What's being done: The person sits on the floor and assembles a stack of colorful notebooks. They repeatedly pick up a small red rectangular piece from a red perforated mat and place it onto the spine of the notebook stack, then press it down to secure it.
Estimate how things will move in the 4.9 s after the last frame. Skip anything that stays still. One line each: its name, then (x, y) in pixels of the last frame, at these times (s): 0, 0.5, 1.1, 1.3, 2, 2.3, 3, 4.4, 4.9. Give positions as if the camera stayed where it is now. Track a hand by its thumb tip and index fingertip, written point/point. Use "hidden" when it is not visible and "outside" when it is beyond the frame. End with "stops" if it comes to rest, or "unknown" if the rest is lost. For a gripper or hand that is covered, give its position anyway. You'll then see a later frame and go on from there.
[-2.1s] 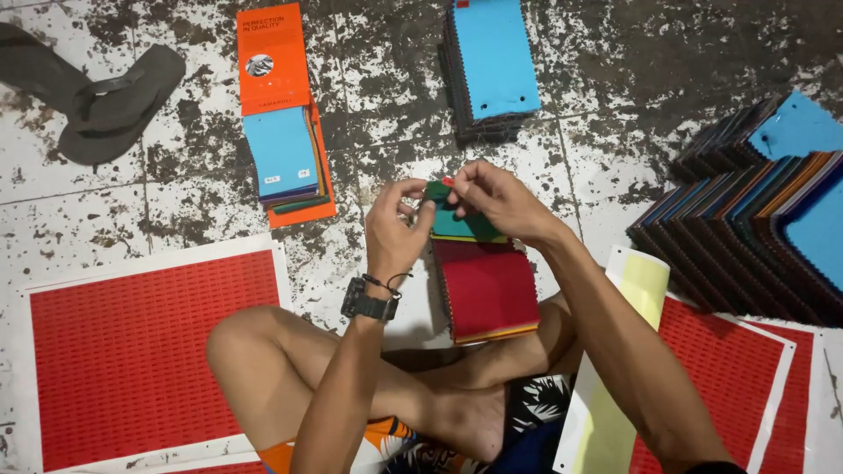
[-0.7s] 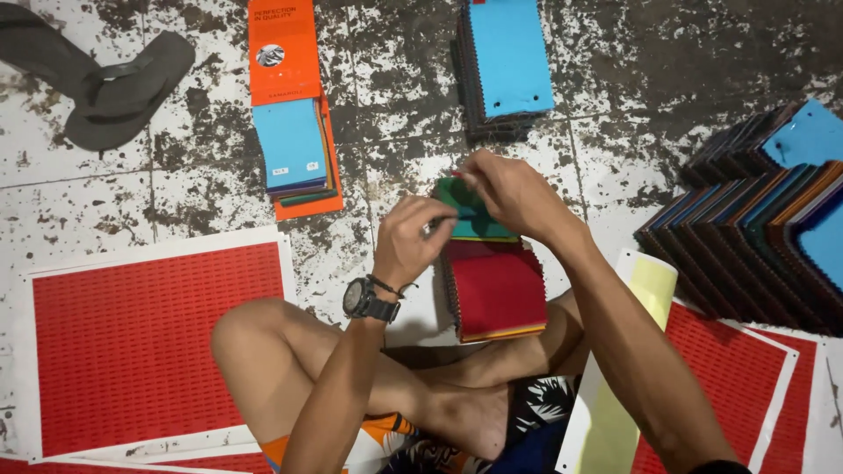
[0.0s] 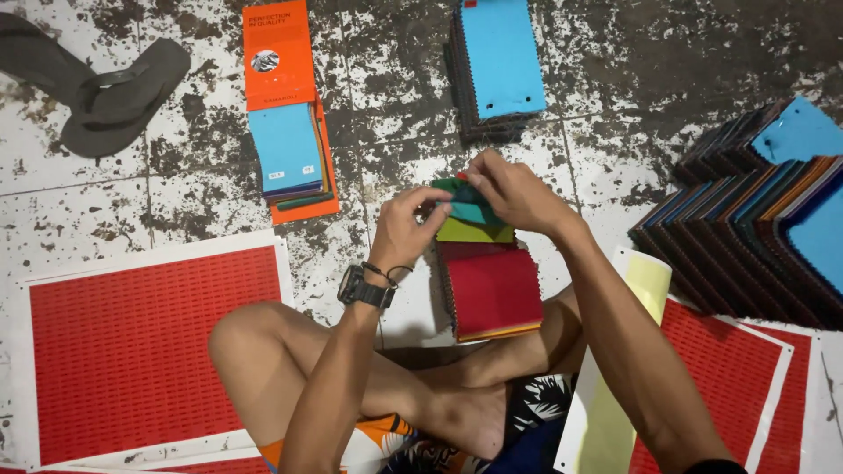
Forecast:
small red sticker: (462, 176) (474, 159) (473, 167) (453, 185) (445, 189) (444, 188) (444, 188) hidden hidden
left hand: (446, 207)/(448, 199) (440, 202)/(442, 180) (452, 228)/(456, 216) (457, 252)/(449, 248) (425, 202)/(428, 195) (427, 208)/(439, 196) (418, 208)/(426, 183) (417, 212)/(438, 182) (448, 230)/(456, 217)
right hand: (473, 178)/(473, 181) (483, 162)/(482, 163) (483, 169)/(478, 175) (464, 184)/(464, 187) (458, 191)/(459, 194) (458, 196)/(459, 197) (473, 180)/(469, 172) (480, 203)/(472, 195) (506, 314)/(497, 313)

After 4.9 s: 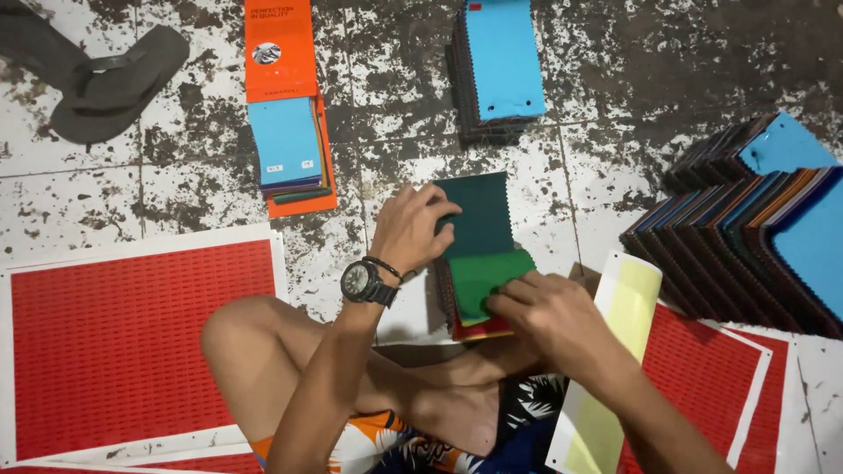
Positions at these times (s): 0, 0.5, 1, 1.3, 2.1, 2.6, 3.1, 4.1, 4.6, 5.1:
red sticker sheet with exposed yellow backing: (614, 355) (614, 355) (614, 355) (614, 355) (625, 366) (655, 406) (634, 410) (685, 414) (694, 412) (709, 407)
left hand: (448, 227)/(455, 215) (469, 256)/(437, 239) (469, 258)/(435, 234) (463, 264)/(429, 240) (593, 391)/(604, 386) (653, 365)/(620, 356) (593, 342)/(593, 316) (617, 412)/(607, 340) (596, 391)/(616, 351) (614, 379)/(611, 346)
right hand: (505, 311)/(496, 309) (499, 321)/(504, 308) (505, 257)/(513, 234) (501, 255)/(511, 228) (568, 367)/(654, 325) (676, 398)/(680, 344) (647, 400)/(648, 348) (650, 380)/(654, 361) (595, 359)/(610, 362) (622, 370)/(629, 362)

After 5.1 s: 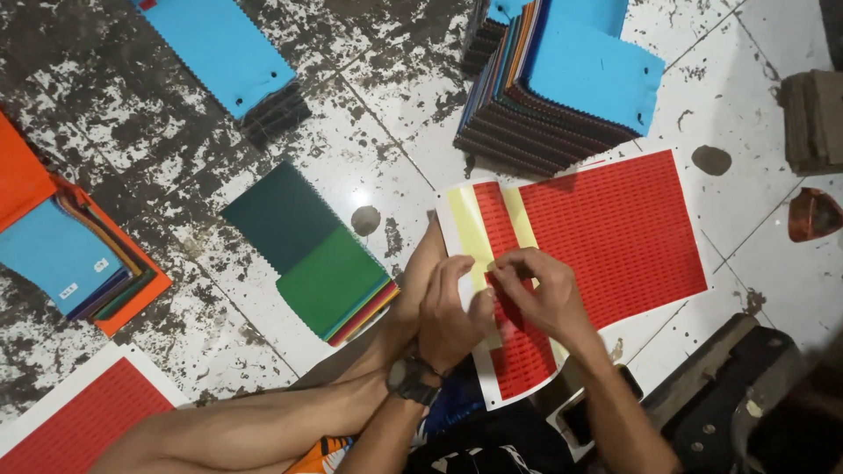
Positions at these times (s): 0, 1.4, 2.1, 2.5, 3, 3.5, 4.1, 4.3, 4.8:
left hand: (486, 288)/(473, 260) (494, 293)/(472, 255) (500, 290)/(476, 243) (507, 295)/(486, 243) (494, 298)/(468, 256) (496, 305)/(477, 261) (501, 303)/(464, 256) (492, 292)/(467, 255) (495, 301)/(476, 263)
right hand: (493, 274)/(495, 263) (486, 280)/(494, 276) (508, 278)/(502, 271) (513, 291)/(504, 261) (481, 285)/(498, 281) (499, 293)/(500, 290) (504, 288)/(500, 279) (480, 293)/(499, 285) (486, 290)/(506, 282)

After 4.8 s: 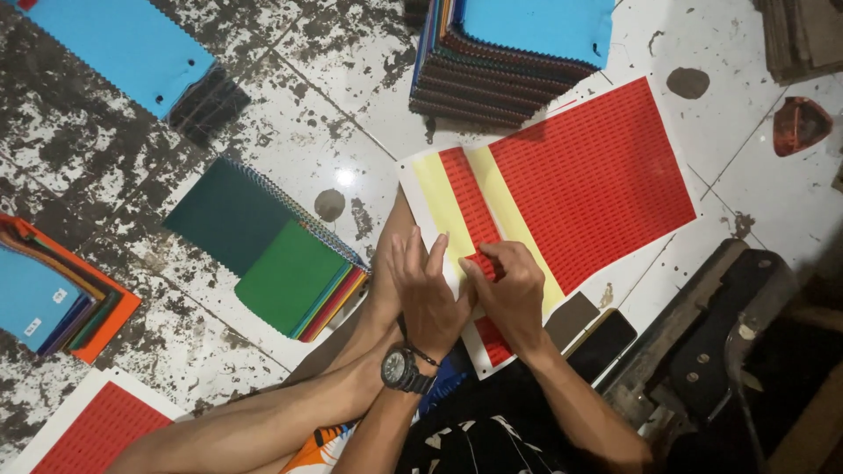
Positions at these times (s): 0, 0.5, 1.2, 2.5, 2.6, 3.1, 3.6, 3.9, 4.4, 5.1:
red sticker sheet with exposed yellow backing: (544, 213) (545, 213) (549, 213) (531, 201) stops
small red sticker: hidden hidden hidden (224, 285) (193, 290) (167, 275) (178, 265) (184, 222) (195, 216) (178, 221)
small red sticker: hidden hidden (419, 235) (147, 251) (105, 258) (69, 253) (95, 253) hidden hidden hidden
left hand: (471, 269)/(444, 235) (467, 266)/(440, 233) (466, 276)/(434, 243) (199, 319)/(232, 271) (133, 322)/(199, 280) (71, 306)/(173, 270) (106, 289)/(187, 264) (181, 265)/(164, 249) (202, 245)/(187, 237) (197, 253)/(187, 230)
right hand: (460, 260)/(481, 248) (460, 266)/(469, 263) (477, 275)/(483, 268) (361, 245)/(328, 233) (305, 239)/(281, 229) (195, 260)/(189, 257) (200, 255)/(201, 256) (198, 216)/(201, 217) (205, 214)/(214, 211) (216, 196)/(192, 185)

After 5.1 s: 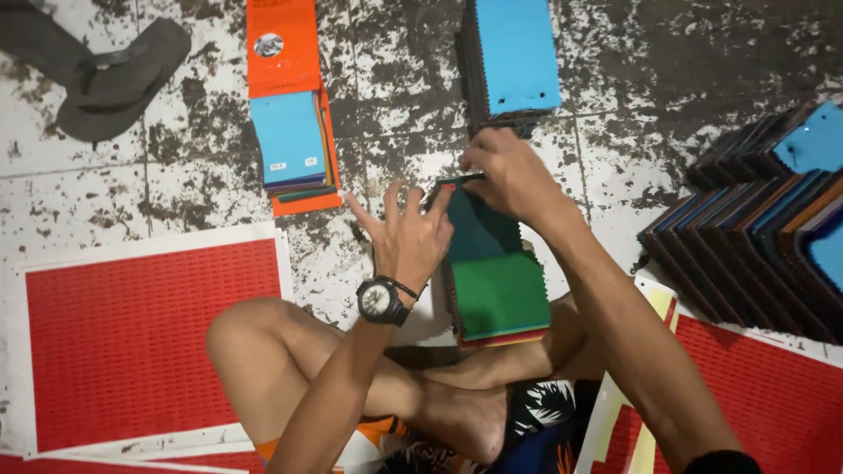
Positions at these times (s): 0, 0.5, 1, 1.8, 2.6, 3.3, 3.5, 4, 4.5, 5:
small red sticker: hidden (423, 186) (427, 192) (452, 190) (449, 187) hidden hidden hidden hidden hidden
small red sticker: hidden (402, 161) (406, 161) (415, 155) (425, 162) (417, 169) (428, 177) (451, 193) stops
left hand: (438, 217)/(445, 197) (401, 197)/(396, 164) (400, 191)/(399, 164) (436, 193)/(418, 157) (446, 192)/(418, 149) (416, 190)/(397, 156) (413, 186)/(404, 158) (432, 195)/(431, 166) (442, 199)/(438, 175) (449, 195)/(433, 165)
right hand: (470, 186)/(464, 168) (469, 200)/(476, 205) (469, 200)/(480, 209) (464, 197)/(460, 195) (460, 195)/(465, 198) (466, 192)/(473, 193) (473, 220)/(470, 216) (466, 198)/(462, 200) (464, 190)/(464, 196) (471, 188)/(472, 180)

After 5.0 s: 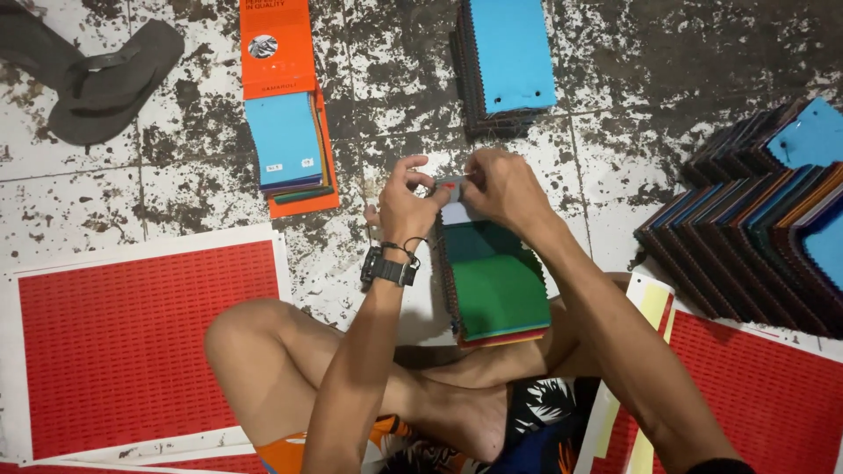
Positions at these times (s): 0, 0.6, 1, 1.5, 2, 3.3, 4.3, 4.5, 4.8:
small red sticker: hidden (413, 184) (447, 197) (449, 186) hidden hidden hidden hidden hidden
left hand: (445, 193)/(428, 163) (400, 177)/(391, 154) (409, 171)/(419, 152) (426, 195)/(420, 171) (445, 191)/(437, 174) (431, 183)/(454, 186) (477, 280)/(444, 239) (466, 277)/(437, 230) (471, 276)/(435, 223)
right hand: (467, 186)/(468, 178) (467, 194)/(474, 201) (463, 201)/(460, 198) (461, 188)/(459, 191) (462, 195)/(460, 195) (494, 228)/(487, 211) (515, 304)/(542, 265) (524, 298)/(542, 259) (549, 317)/(565, 275)

